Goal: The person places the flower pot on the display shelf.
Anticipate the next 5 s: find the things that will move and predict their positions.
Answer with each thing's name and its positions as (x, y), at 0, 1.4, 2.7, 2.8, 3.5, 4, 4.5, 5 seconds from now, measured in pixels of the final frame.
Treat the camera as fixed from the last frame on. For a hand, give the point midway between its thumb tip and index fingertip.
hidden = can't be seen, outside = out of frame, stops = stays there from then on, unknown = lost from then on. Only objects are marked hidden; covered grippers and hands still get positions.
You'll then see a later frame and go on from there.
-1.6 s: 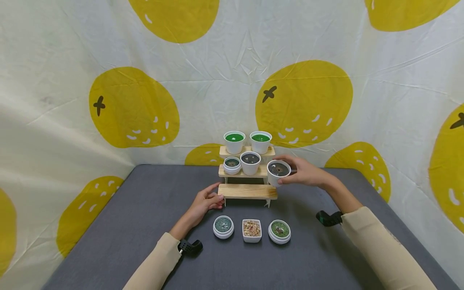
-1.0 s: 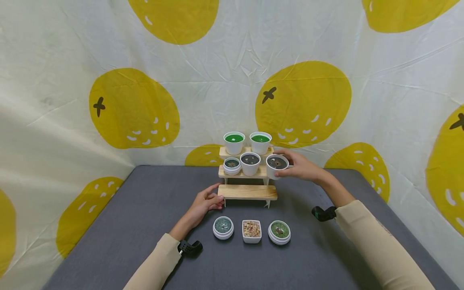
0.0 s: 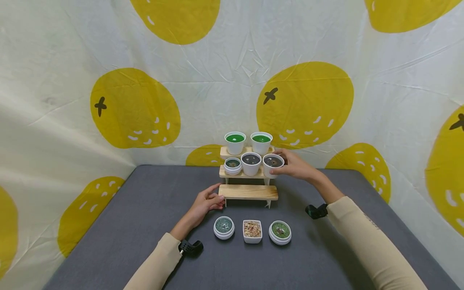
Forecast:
right hand: (276, 162) (274, 160) (278, 164) (280, 164) (288, 174) (274, 204) (273, 216) (276, 221)

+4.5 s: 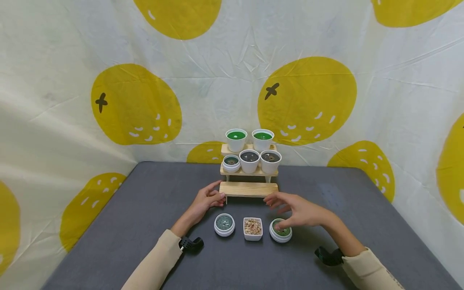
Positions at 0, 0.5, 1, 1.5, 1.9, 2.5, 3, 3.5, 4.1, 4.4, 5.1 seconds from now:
round white pot with mossy green filling: (281, 230) (281, 230) (281, 230) (281, 230) (281, 230) (279, 230) (279, 225) (279, 223) (278, 219) (277, 217) (275, 213)
right hand: (274, 214) (276, 219) (282, 226) (287, 229) (285, 231) (284, 231) (284, 227) (283, 224) (282, 220) (281, 218) (278, 214)

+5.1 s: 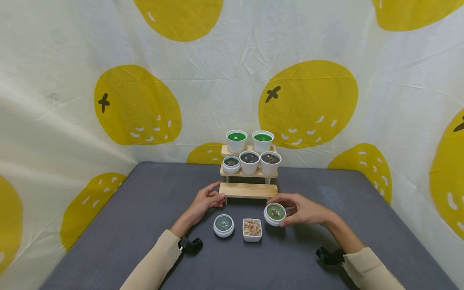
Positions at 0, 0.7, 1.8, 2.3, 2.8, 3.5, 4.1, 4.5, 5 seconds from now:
round white pot with mossy green filling: (275, 214) (270, 210) (261, 204) (255, 201) (252, 200) (245, 196) (239, 192) (238, 192) (237, 189)
right hand: (278, 214) (274, 211) (263, 204) (258, 201) (255, 200) (248, 196) (242, 193) (241, 192) (240, 188)

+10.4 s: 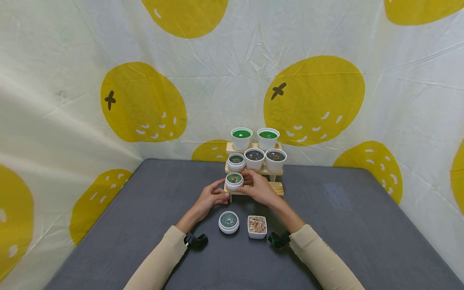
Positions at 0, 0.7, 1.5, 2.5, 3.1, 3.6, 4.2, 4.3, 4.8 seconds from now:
right hand: (243, 182) (253, 184) (259, 210) (260, 224) (260, 229) (260, 229) (259, 225) (259, 225) (258, 220)

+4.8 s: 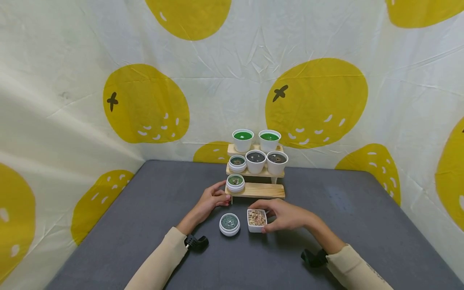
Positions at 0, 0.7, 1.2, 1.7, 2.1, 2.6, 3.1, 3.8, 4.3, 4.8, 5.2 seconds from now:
square white pot with pebbles: (257, 220) (251, 213) (252, 212) (254, 210) (253, 209) (255, 206) (256, 204) (257, 202) (257, 200) (257, 194) (255, 191)
right hand: (258, 222) (253, 215) (253, 214) (256, 210) (256, 209) (257, 206) (257, 204) (259, 202) (259, 199) (260, 194) (259, 190)

